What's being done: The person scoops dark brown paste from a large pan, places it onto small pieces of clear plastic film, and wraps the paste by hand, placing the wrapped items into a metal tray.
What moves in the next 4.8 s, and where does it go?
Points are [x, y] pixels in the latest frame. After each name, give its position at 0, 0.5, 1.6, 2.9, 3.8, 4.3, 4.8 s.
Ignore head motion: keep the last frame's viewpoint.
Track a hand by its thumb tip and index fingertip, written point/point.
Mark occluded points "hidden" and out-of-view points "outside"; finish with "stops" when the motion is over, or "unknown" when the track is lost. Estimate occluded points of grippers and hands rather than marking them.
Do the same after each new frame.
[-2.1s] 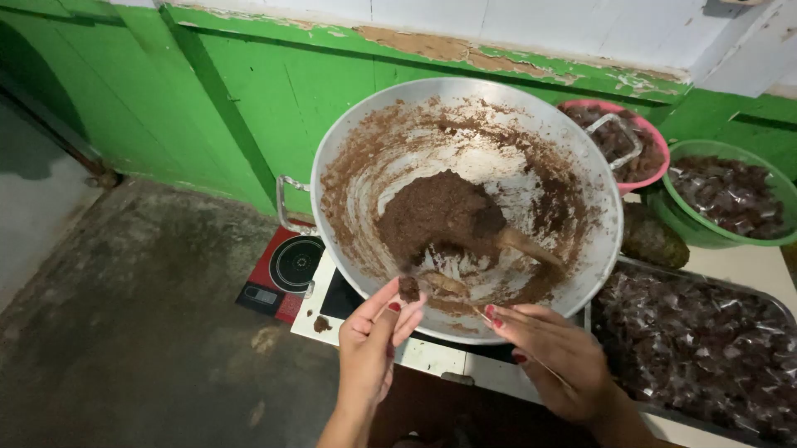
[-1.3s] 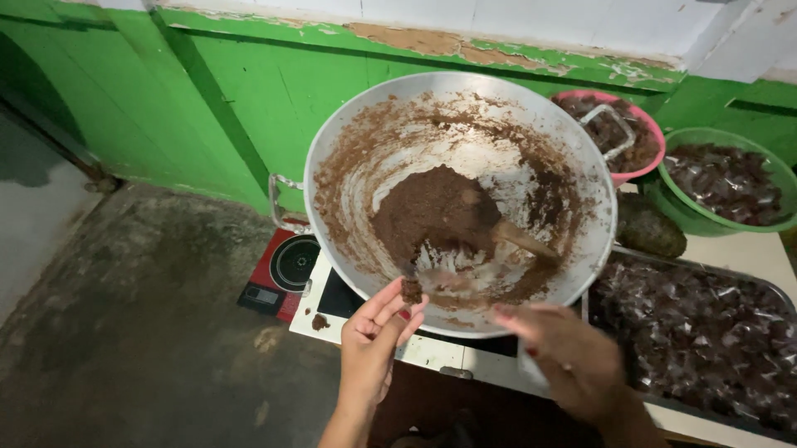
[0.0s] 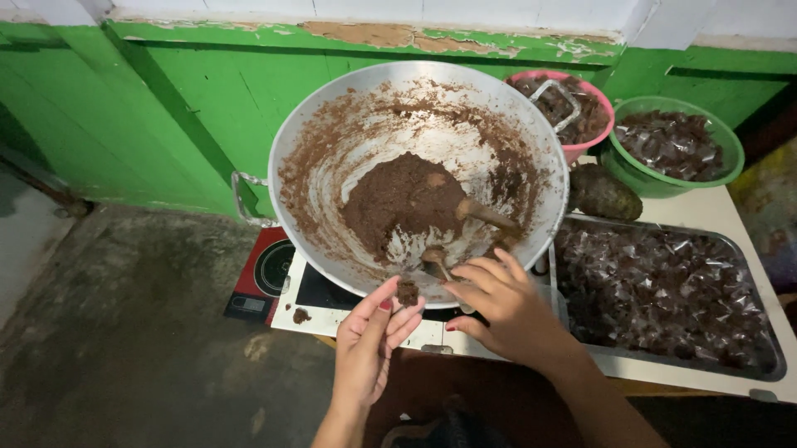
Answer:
clear plastic film with brown paste: [407, 292] [408, 300] [420, 313] [425, 325] [415, 334] [416, 333] [423, 332]
left hand: [388, 301]/[397, 279] [388, 307]/[400, 286] [425, 329]/[421, 298] [420, 334]/[416, 322] [409, 329]/[417, 324] [414, 324]/[414, 331] [423, 345]/[412, 332]
right hand: [446, 327]/[449, 287] [430, 325]/[415, 324] [428, 306]/[433, 304] [432, 311]/[435, 319] [422, 321]/[422, 327] [421, 325]/[422, 332] [427, 318]/[430, 326]

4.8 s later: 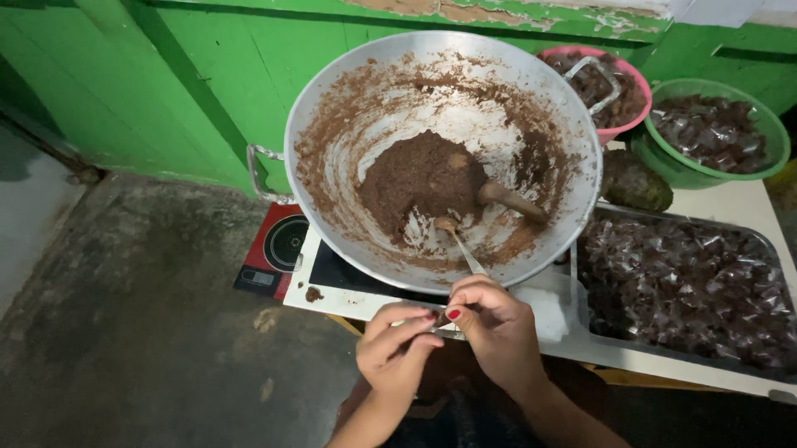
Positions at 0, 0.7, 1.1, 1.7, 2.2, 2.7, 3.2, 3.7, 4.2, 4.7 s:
clear plastic film with brown paste: [442, 320] [442, 318] [441, 322] [446, 322] [446, 317] [449, 313] [450, 317] [453, 317] [458, 319] [459, 322]
left hand: [442, 332]/[431, 319] [442, 329]/[436, 313] [420, 315]/[428, 285] [440, 317]/[414, 266] [445, 314]/[442, 306] [432, 310]/[438, 303] [444, 323]/[444, 310] [447, 322]/[446, 311] [455, 326]/[453, 315] [455, 325]/[456, 317]
right hand: [448, 305]/[450, 313] [445, 313]/[447, 317] [450, 310]/[454, 318] [449, 314]/[451, 322] [450, 308]/[453, 308] [456, 327]/[449, 304] [453, 333]/[453, 312] [458, 334]/[456, 308] [468, 322]/[456, 312] [469, 331]/[463, 320]

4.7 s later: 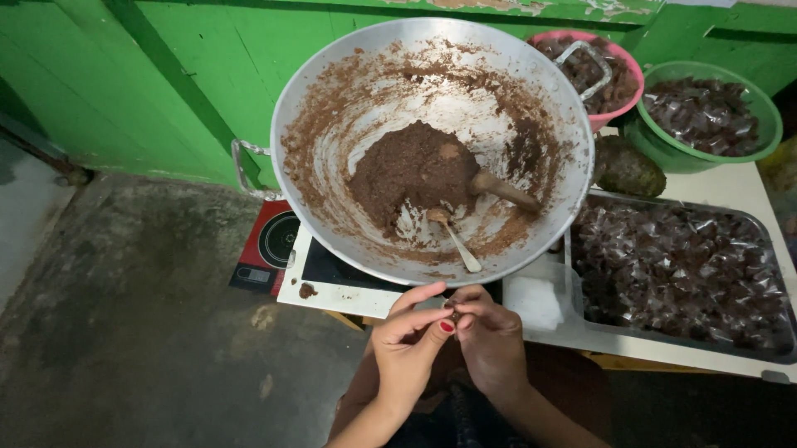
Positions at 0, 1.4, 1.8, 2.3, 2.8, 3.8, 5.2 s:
clear plastic film with brown paste: [453, 315] [465, 320] [485, 319] [486, 314] [484, 321] stops
left hand: [449, 319]/[450, 311] [457, 322]/[409, 269] [477, 322]/[422, 266] [472, 313]/[428, 261] [476, 312]/[439, 262] [394, 285]/[415, 271] [482, 325]/[447, 286]
right hand: [463, 324]/[458, 314] [473, 328]/[470, 317] [491, 328]/[489, 318] [498, 325]/[494, 300] [493, 324]/[493, 288] [506, 322]/[514, 298] [499, 328]/[517, 306]

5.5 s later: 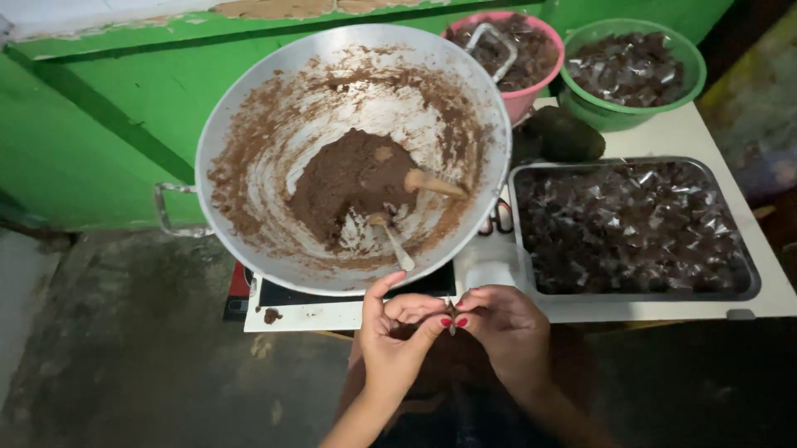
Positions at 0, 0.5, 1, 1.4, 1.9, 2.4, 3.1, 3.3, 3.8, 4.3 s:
clear plastic film with brown paste: [451, 316] [485, 311] [513, 320] hidden hidden hidden hidden hidden hidden hidden
left hand: [444, 319]/[403, 277] [479, 309]/[442, 260] [502, 313]/[480, 269] [480, 320]/[472, 321] [450, 309]/[451, 301] [442, 307]/[455, 328] [449, 305]/[456, 294] [482, 293]/[459, 254] [483, 284]/[476, 274] [480, 288]/[460, 310]
right hand: [461, 319]/[475, 297] [491, 314]/[501, 299] [519, 321]/[532, 301] [579, 240]/[588, 228] [588, 262]/[590, 264] [480, 298]/[480, 290] [491, 273]/[492, 278] [505, 267]/[507, 277] [497, 276]/[496, 280] [495, 270]/[493, 273]

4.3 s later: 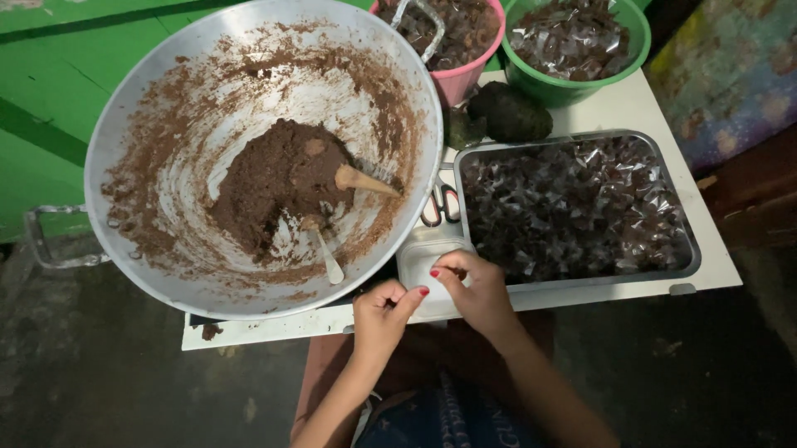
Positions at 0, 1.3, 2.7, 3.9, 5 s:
small metal spoon: [324, 249] [333, 241] [306, 226] [300, 272] [278, 275]
clear plastic film with brown paste: [431, 290] [333, 372] [232, 320] [251, 268] [268, 296]
left hand: [422, 290]/[403, 314] [328, 368]/[302, 366] [217, 334]/[227, 306] [234, 292]/[245, 262] [251, 322]/[262, 285]
right hand: [437, 270]/[435, 273] [355, 244]/[329, 261] [345, 213]/[332, 212] [363, 295]/[350, 277] [278, 346]/[290, 297]

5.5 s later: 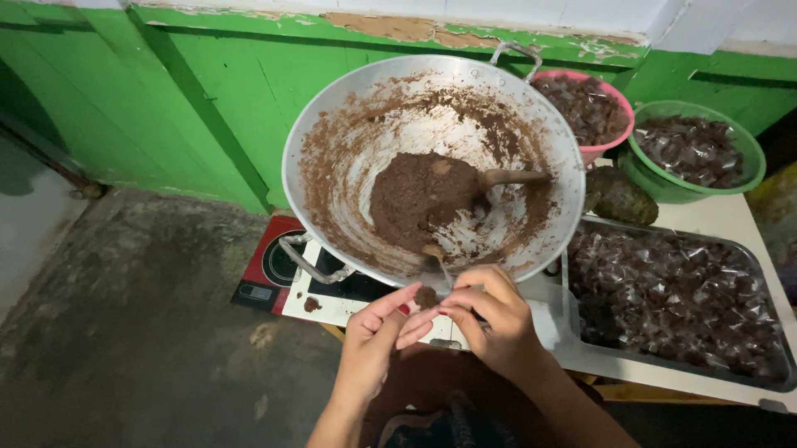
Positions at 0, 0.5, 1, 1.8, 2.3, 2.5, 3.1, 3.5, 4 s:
clear plastic film with brown paste: [426, 297] [432, 302] [433, 306] [437, 309] [439, 309] [439, 309] [442, 316] [444, 315] [450, 316]
left hand: [404, 308]/[419, 287] [431, 322]/[426, 286] [430, 316]/[431, 290] [429, 314]/[436, 294] [436, 316]/[438, 297] [436, 315]/[439, 299] [429, 314]/[440, 307] [445, 334]/[442, 306] [442, 326]/[431, 279]
right hand: [447, 300]/[449, 301] [441, 295]/[447, 297] [442, 294]/[447, 297] [447, 302]/[452, 303] [448, 303]/[451, 304] [448, 303]/[451, 304] [449, 323]/[453, 296] [448, 319]/[456, 302] [453, 313]/[448, 298]

